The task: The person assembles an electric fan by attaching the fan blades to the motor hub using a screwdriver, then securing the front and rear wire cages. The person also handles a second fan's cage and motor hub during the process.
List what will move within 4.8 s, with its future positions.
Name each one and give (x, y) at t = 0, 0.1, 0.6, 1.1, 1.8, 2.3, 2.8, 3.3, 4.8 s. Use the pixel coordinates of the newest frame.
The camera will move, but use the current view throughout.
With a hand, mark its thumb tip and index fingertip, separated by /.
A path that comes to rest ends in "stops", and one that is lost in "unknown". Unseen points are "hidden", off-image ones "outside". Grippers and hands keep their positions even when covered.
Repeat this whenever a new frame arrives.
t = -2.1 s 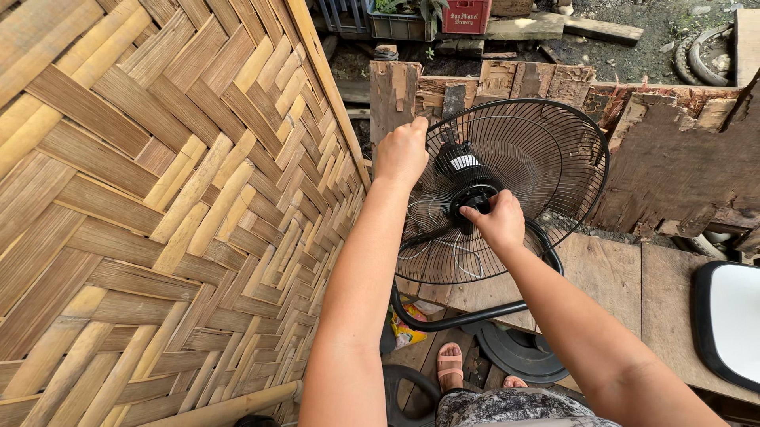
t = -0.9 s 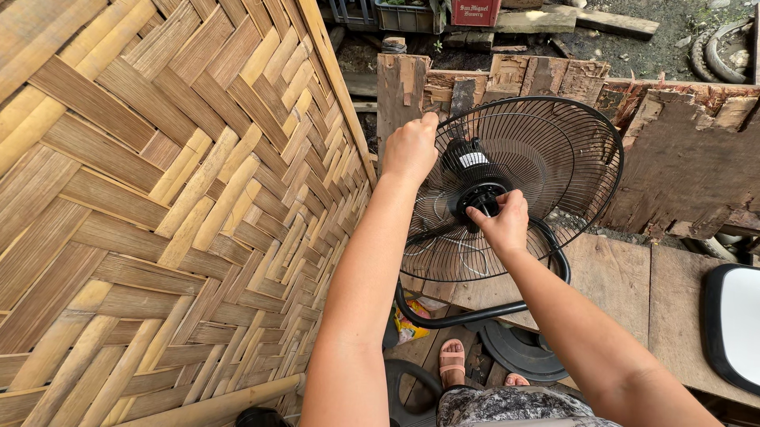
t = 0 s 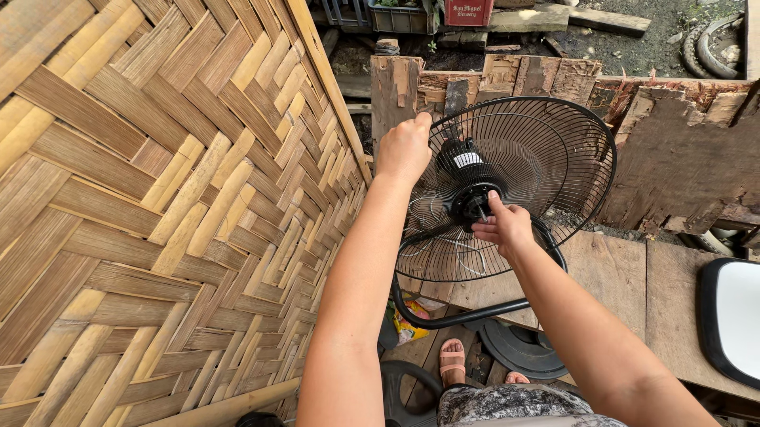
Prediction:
right hand: (495, 191)/(492, 210) (492, 192)/(497, 207) (500, 194)/(489, 214) (493, 194)/(491, 205) (499, 200)/(494, 211) (482, 194)/(492, 201) stops

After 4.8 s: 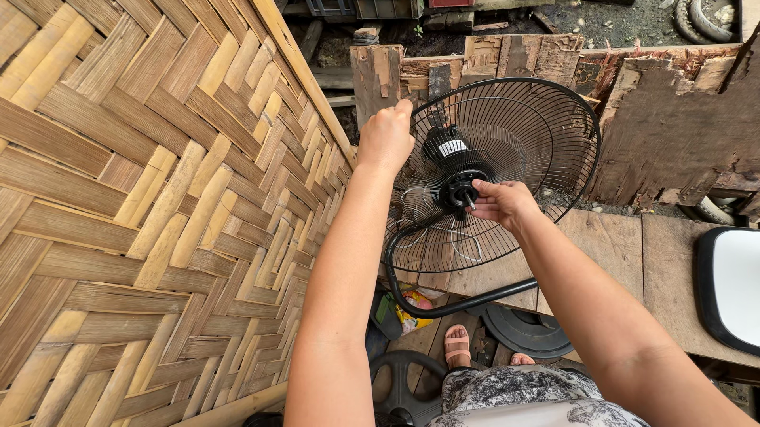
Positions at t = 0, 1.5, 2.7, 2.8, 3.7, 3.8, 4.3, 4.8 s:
right hand: (477, 182)/(480, 190) (477, 180)/(483, 188) (486, 178)/(476, 200) (481, 177)/(477, 201) (455, 191)/(482, 193) (462, 185)/(481, 194) (482, 177)/(485, 193) (488, 207)/(487, 200)

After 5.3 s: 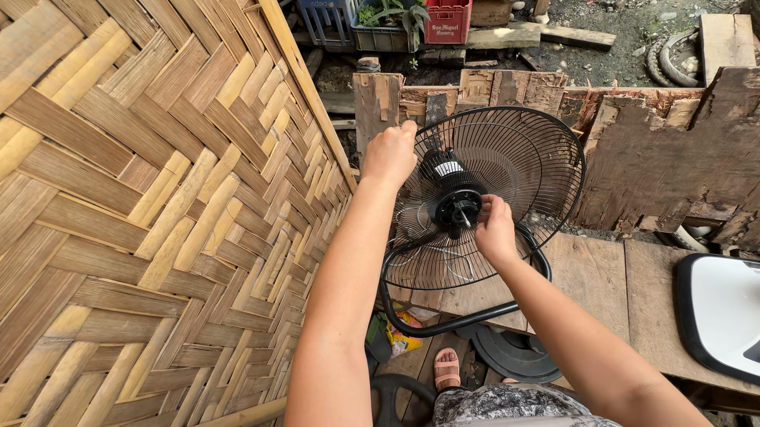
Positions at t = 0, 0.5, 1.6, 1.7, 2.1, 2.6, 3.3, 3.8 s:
right hand: (481, 224)/(483, 201) (464, 202)/(481, 206) (462, 205)/(481, 226) (467, 199)/(468, 227) (464, 201)/(480, 224) (476, 205)/(448, 230) (461, 201)/(476, 227) (478, 202)/(468, 226)

